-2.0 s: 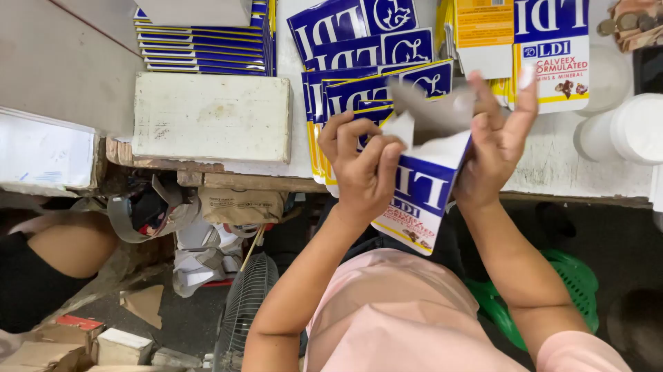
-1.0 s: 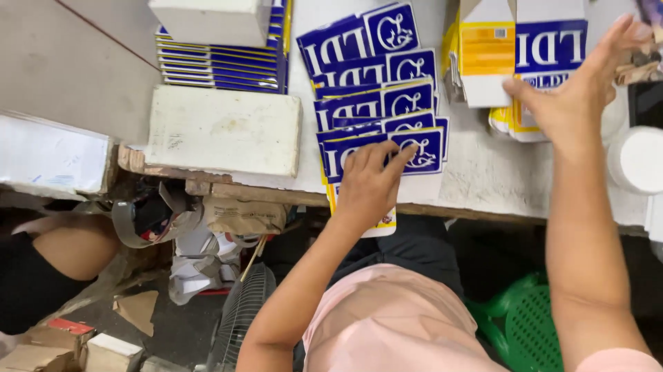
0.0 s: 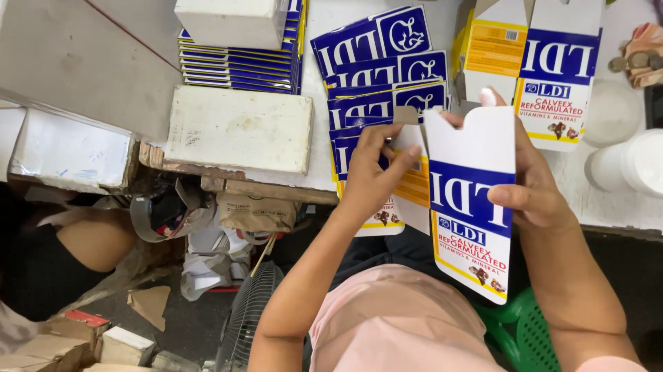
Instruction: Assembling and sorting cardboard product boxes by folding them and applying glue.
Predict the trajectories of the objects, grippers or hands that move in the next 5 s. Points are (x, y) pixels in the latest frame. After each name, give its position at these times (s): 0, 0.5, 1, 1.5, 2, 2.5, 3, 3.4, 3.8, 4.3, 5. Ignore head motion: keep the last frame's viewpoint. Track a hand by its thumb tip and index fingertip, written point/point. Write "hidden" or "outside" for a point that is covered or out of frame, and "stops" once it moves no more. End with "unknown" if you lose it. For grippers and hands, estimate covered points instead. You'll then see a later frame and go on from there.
blue, white and yellow LDI carton: (456, 198) (409, 181) (403, 160) (411, 163) (422, 157) (423, 153) (413, 153) (401, 152) (418, 166) (438, 166) (426, 151)
left hand: (416, 153)/(401, 127) (400, 164)/(385, 134) (413, 169)/(370, 122) (417, 185)/(378, 126) (416, 179)/(364, 125) (413, 178)/(362, 128) (413, 174)/(363, 126) (405, 170)/(354, 132) (399, 167)/(365, 144) (401, 152)/(392, 130) (373, 128)/(361, 115)
right hand: (481, 196)/(484, 94) (461, 133)/(474, 95) (452, 112)/(463, 84) (569, 155)/(635, 119) (627, 210)/outside (650, 201)/outside (465, 123)/(458, 106) (403, 149)/(384, 130) (452, 156)/(475, 111) (491, 129)/(528, 97) (440, 122)/(452, 96)

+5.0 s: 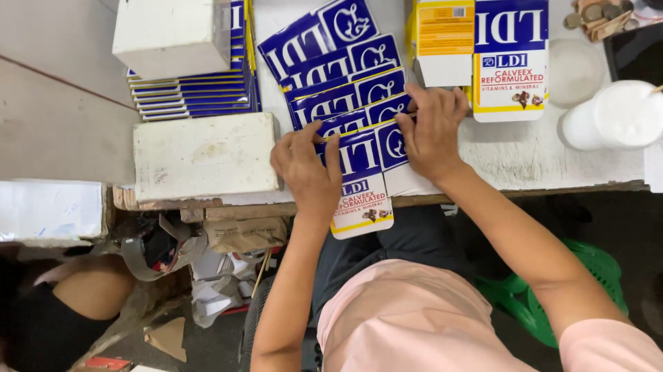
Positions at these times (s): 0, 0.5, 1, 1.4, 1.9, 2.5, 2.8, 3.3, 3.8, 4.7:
blue, white and yellow LDI carton: (373, 165) (371, 162) (350, 194) (350, 194) (350, 194) hidden hidden hidden hidden hidden
blue, white and yellow LDI carton: (483, 43) (483, 43) (509, 85) (447, 161) (424, 197) (380, 170) (371, 174) (370, 154) (373, 154) (387, 168)
left hand: (334, 138)/(320, 127) (388, 156)/(384, 155) (362, 147)/(357, 134) (392, 145)/(350, 101) (357, 138)/(365, 135) (352, 155)/(348, 129) (343, 155)/(347, 141) (377, 164)/(328, 125) (381, 164)/(324, 129) (355, 153)/(335, 135)
right hand: (403, 118)/(408, 91) (498, 51)/outside (592, 81)/(608, 51) (501, 171)/(549, 71) (458, 214)/(429, 104) (407, 144)/(436, 80) (425, 125)/(415, 77) (418, 103)/(440, 66) (425, 116)/(416, 91) (446, 113)/(469, 71)

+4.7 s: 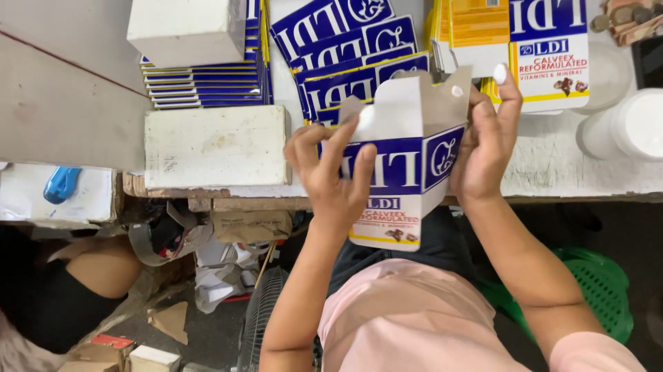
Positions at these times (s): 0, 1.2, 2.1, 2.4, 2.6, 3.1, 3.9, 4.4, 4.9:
blue, white and yellow LDI carton: (404, 163) (410, 170) (394, 177) (386, 164) (383, 167) stops
left hand: (373, 147)/(354, 128) (402, 162)/(390, 122) (361, 153)/(361, 151) (349, 141)/(332, 118) (343, 161)/(326, 119) (228, 220)/(195, 218) (270, 210)/(223, 180) (335, 175)/(331, 169) (365, 162)/(340, 167)
right hand: (470, 109)/(495, 66) (447, 124)/(498, 79) (440, 124)/(440, 100) (406, 116)/(421, 79) (407, 119)/(421, 79) (405, 118)/(420, 81) (406, 117)/(421, 80) stops

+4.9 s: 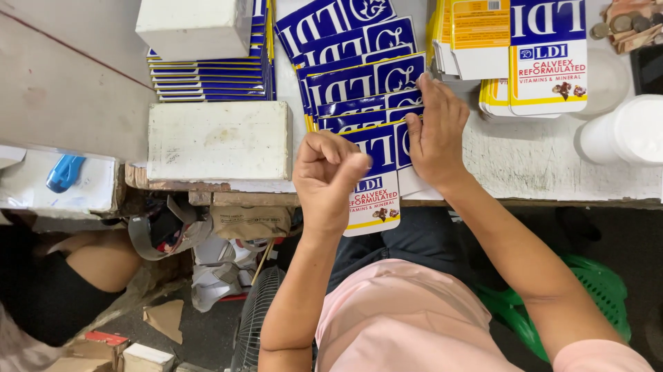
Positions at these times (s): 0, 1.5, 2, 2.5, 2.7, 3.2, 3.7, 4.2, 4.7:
blue, white and yellow LDI carton: (519, 36) (519, 36) (519, 36) (518, 52) (468, 136) (403, 159) (381, 163) (387, 156) (384, 150)
left hand: (361, 156)/(336, 161) (360, 181)/(345, 170) (390, 160)/(402, 138) (389, 143)/(385, 113) (397, 143)/(381, 108) (361, 142)/(371, 133) (343, 155)/(323, 117) (395, 167)/(346, 127) (386, 166)/(337, 130)
right hand: (408, 114)/(424, 77) (406, 115)/(423, 78) (447, 94)/(488, 53) (574, 78)/(631, 35) (531, 138)/(620, 36) (424, 135)/(497, 63) (414, 144)/(455, 72) (435, 120)/(433, 93) (361, 146)/(351, 115)

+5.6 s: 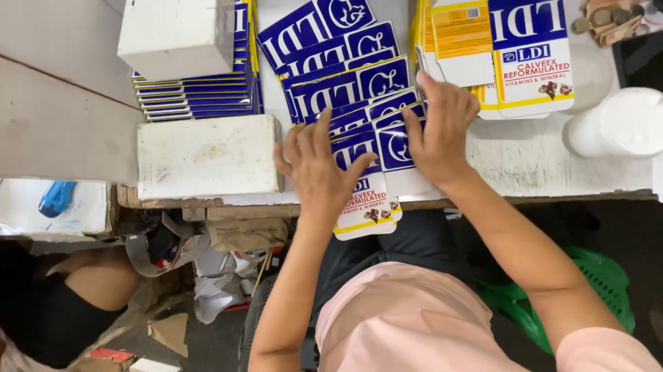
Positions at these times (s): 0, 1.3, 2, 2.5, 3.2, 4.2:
blue, white and yellow LDI carton: (373, 167) (365, 181) (365, 181) (365, 181) hidden hidden
blue, white and yellow LDI carton: (501, 39) (449, 154) (441, 161) (429, 187) (395, 170) (384, 152)
left hand: (370, 155)/(325, 112) (389, 150)/(369, 115) (402, 162)/(370, 102) (396, 160)/(370, 138) (319, 139)/(337, 115) (391, 164)/(329, 118)
right hand: (404, 112)/(423, 75) (507, 163)/(567, 75) (475, 193)/(462, 83) (476, 224)/(430, 103) (419, 133)/(473, 60) (419, 132)/(468, 63)

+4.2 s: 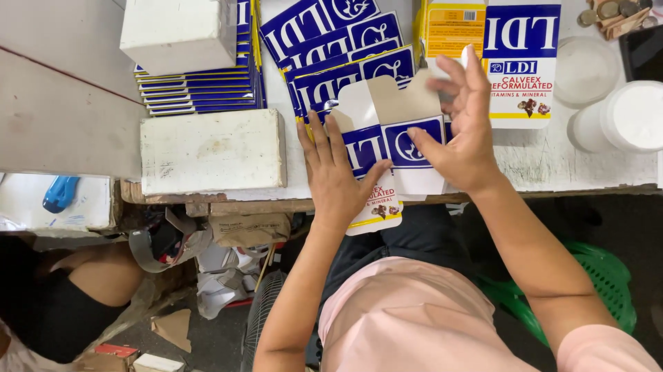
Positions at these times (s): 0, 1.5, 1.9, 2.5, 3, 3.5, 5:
left hand: (390, 162)/(327, 117) (390, 166)/(329, 117) (390, 164)/(335, 118) (386, 165)/(332, 123) (388, 164)/(331, 124) (387, 163)/(330, 125) (379, 149)/(371, 117)
right hand: (417, 130)/(465, 59) (605, 157)/(657, 134) (610, 159)/(645, 140) (546, 130)/(535, 95) (448, 104)/(435, 91) (464, 96)/(445, 82) (442, 91)/(468, 52)

